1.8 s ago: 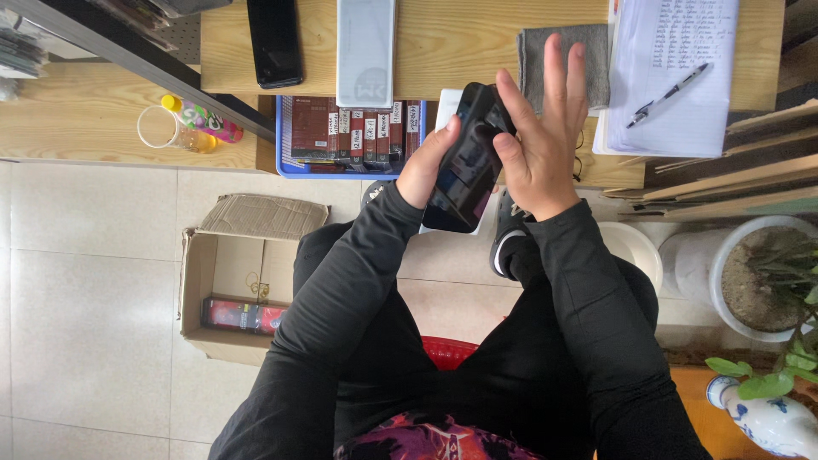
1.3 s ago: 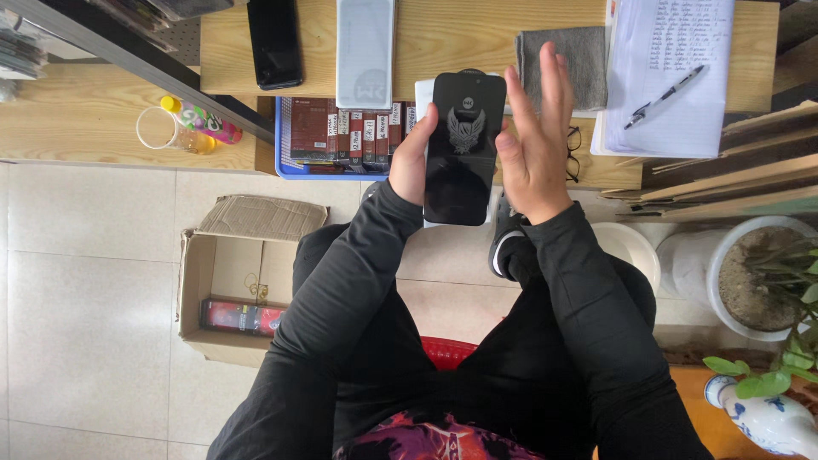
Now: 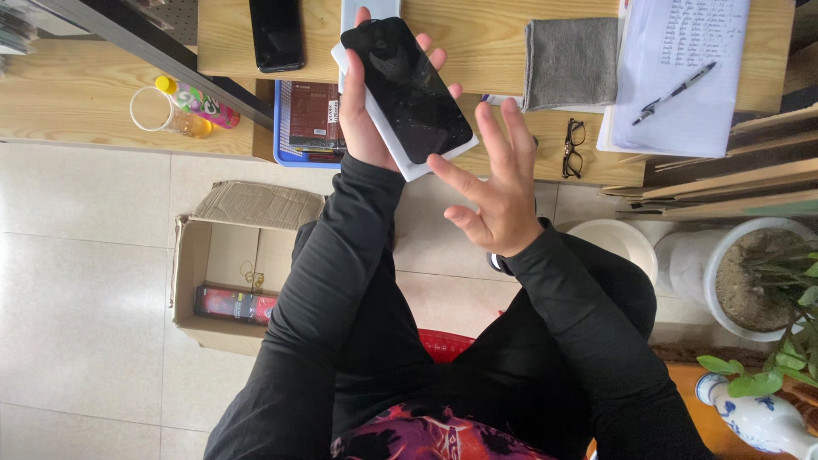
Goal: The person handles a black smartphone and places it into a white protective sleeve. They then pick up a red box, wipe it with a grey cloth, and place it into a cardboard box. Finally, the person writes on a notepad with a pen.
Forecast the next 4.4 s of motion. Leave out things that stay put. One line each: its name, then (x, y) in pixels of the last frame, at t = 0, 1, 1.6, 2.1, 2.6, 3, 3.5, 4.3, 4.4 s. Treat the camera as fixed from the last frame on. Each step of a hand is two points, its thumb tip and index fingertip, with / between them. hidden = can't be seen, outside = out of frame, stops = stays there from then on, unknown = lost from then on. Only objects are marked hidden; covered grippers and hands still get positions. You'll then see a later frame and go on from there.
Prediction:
black glass screen protector: (406, 89) (401, 89) (411, 94) (449, 125) (498, 162) (502, 154) (548, 140) (539, 151) (540, 151)
white translucent protective sleeve: (394, 112) (387, 111) (395, 114) (433, 129) (488, 169) (484, 156) (458, 130) (453, 121) (454, 123)
left hand: (350, 60)/(365, 21) (341, 59)/(362, 22) (358, 63)/(371, 27) (444, 93)/(447, 43) (529, 161)/(511, 84) (528, 164)/(492, 70) (452, 107)/(469, 111) (460, 114)/(451, 128) (460, 115)/(445, 131)
right hand: (455, 223)/(429, 164) (475, 213)/(461, 149) (458, 224)/(442, 166) (476, 208)/(443, 161) (540, 144)/(506, 89) (517, 129)/(524, 77) (610, 90)/(566, 57) (601, 100)/(547, 68) (603, 99)/(550, 63)

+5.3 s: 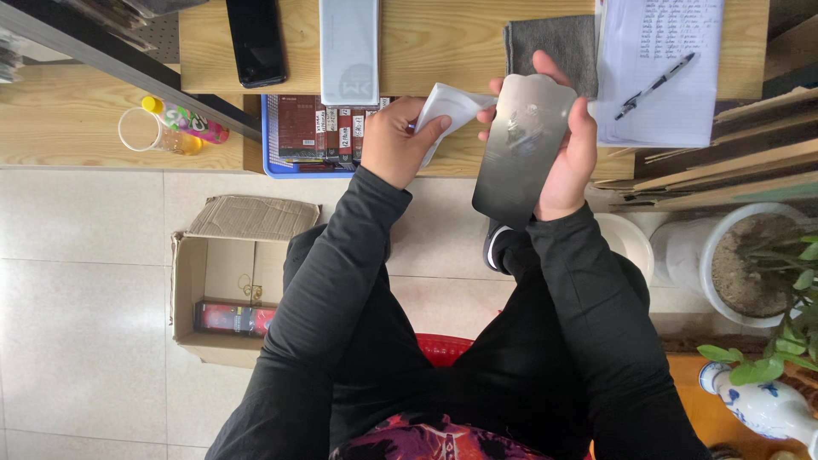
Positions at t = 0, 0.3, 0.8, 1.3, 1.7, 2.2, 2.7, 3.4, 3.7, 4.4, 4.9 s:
black glass screen protector: (524, 151) (527, 150) (521, 158) (513, 162) (519, 160) (527, 157) (521, 161) (553, 111) (556, 107) (546, 111) (545, 112)
white translucent protective sleeve: (445, 119) (447, 114) (444, 120) (450, 124) (453, 130) (457, 161) (455, 171) (462, 146) (460, 141) (455, 140) (465, 150)
left hand: (444, 125)/(437, 130) (446, 129)/(439, 132) (443, 130)/(443, 125) (435, 130)/(450, 126) (442, 141)/(450, 133) (454, 164)/(464, 147) (474, 141)/(470, 146) (466, 142)/(466, 144) (462, 140)/(469, 133) (466, 143)/(470, 135) (475, 153)/(480, 143)
right hand: (582, 104)/(538, 63) (589, 97)/(543, 57) (557, 115)/(525, 80) (539, 119)/(510, 85) (541, 115)/(522, 77) (558, 96)/(538, 69) (557, 101)/(529, 74) (656, 87)/(627, 65) (656, 86)/(626, 74) (639, 84)/(611, 73) (608, 79)/(609, 74)

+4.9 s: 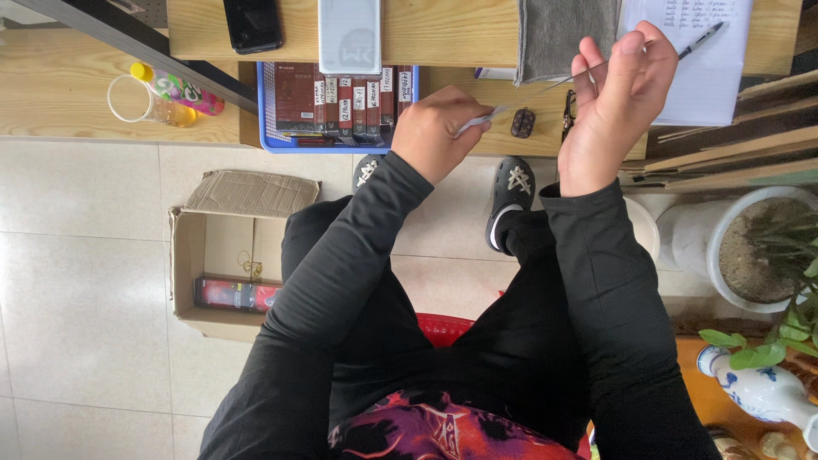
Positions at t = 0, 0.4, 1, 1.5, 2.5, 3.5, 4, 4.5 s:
black glass screen protector: (562, 82) (561, 81) (476, 121) hidden hidden hidden hidden hidden
white translucent protective sleeve: (473, 124) (481, 120) (468, 146) (466, 143) (434, 109) (485, 123) (357, 22) outside
left hand: (484, 127)/(489, 117) (483, 126)/(490, 116) (478, 100)/(485, 116) (462, 84)/(471, 101) (413, 50)/(419, 71) (490, 121)/(464, 113) (362, 20)/(330, 4) (396, 37)/outside
right hand: (636, 45)/(635, 39) (634, 34)/(643, 37) (496, 104)/(495, 64) (489, 115)/(487, 81) (432, 181)/(430, 190) (539, 54)/(516, 77) (465, 62)/(452, 85) (460, 64)/(458, 82)

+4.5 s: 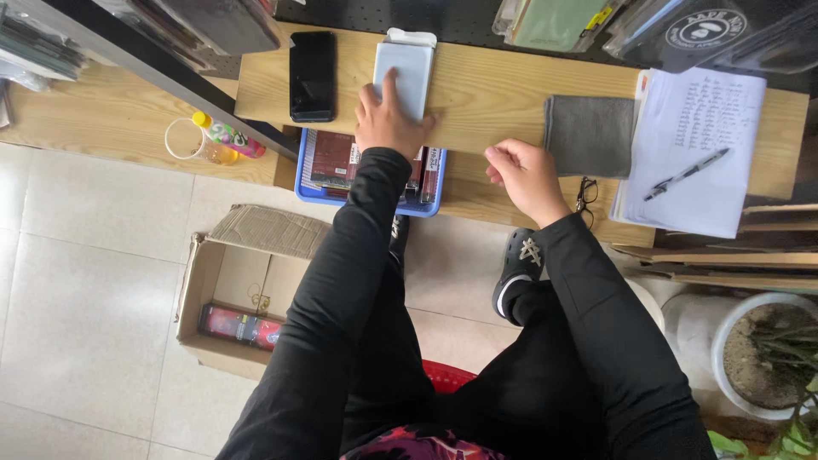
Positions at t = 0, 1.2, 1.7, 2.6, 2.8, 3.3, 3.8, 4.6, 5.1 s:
stack of white sleeves: (403, 88) (487, 81) (501, 98) (466, 176) (472, 177) (495, 165) (483, 170) (492, 163) (486, 161)
left hand: (436, 124)/(393, 77) (499, 139)/(463, 63) (502, 137)/(462, 74) (443, 160)/(508, 148) (478, 158)/(500, 145) (450, 163)/(467, 160) (474, 152)/(482, 161) (465, 145)/(475, 156) (468, 141)/(469, 151)
right hand: (491, 157)/(487, 171) (497, 117)/(492, 107) (511, 116)/(509, 99) (484, 192)/(475, 178) (490, 198)/(493, 213) (522, 176)/(528, 187) (496, 181)/(499, 192) (514, 177)/(508, 177) (506, 180)/(500, 177)

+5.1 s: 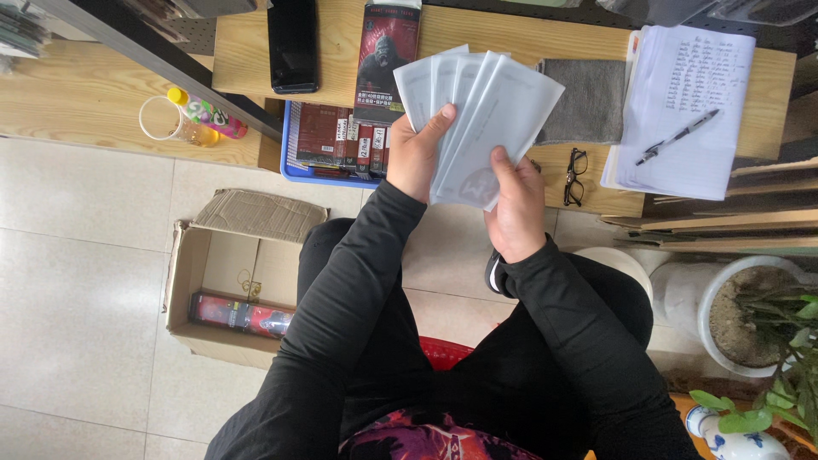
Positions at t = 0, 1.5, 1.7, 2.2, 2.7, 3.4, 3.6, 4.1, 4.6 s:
stack of white sleeves: (478, 125) (483, 120) (485, 117) (490, 119) (493, 121) (504, 80) (501, 74) (494, 74) (474, 70)
left hand: (459, 105)/(461, 116) (477, 125)/(476, 109) (473, 115)/(475, 104) (486, 124)/(482, 116) (484, 126)/(482, 116) (480, 95)/(485, 70) (472, 91)/(480, 72) (479, 102)/(469, 47) (505, 106)/(462, 67)
right hand: (498, 147)/(492, 145) (509, 134)/(496, 132) (518, 133)/(498, 130) (520, 132)/(501, 130) (493, 143)/(487, 143) (487, 95)/(496, 74) (483, 92)/(496, 75) (484, 99)/(487, 87) (474, 121)/(475, 122)

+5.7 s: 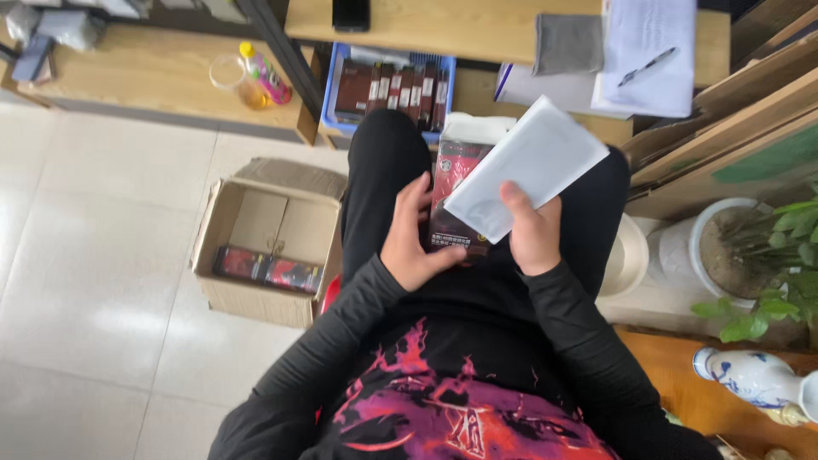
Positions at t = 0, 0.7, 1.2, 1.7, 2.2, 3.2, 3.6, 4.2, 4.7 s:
stack of white sleeves: (527, 169) (626, 224) (598, 213) (604, 236) (564, 248) (518, 196) (511, 196) (482, 233) (466, 253)
red and black box with gorilla picture: (458, 194) (447, 265) (467, 281) (460, 292) (454, 294) (469, 289) (464, 283) (458, 282) (459, 273)
left hand: (467, 263)/(424, 182) (442, 257)/(437, 239) (468, 294)/(440, 253) (467, 308)/(435, 269) (481, 310)/(456, 270) (466, 265)/(456, 248) (464, 263)/(445, 237) (462, 263)/(443, 242) (458, 275)/(439, 235)
right hand: (503, 191)/(509, 177) (620, 266)/(620, 198) (522, 265)/(540, 229) (566, 281)/(631, 222) (512, 292)/(530, 247) (520, 253)/(532, 245) (507, 255)/(527, 253) (489, 251)/(496, 221) (477, 254)/(476, 242)

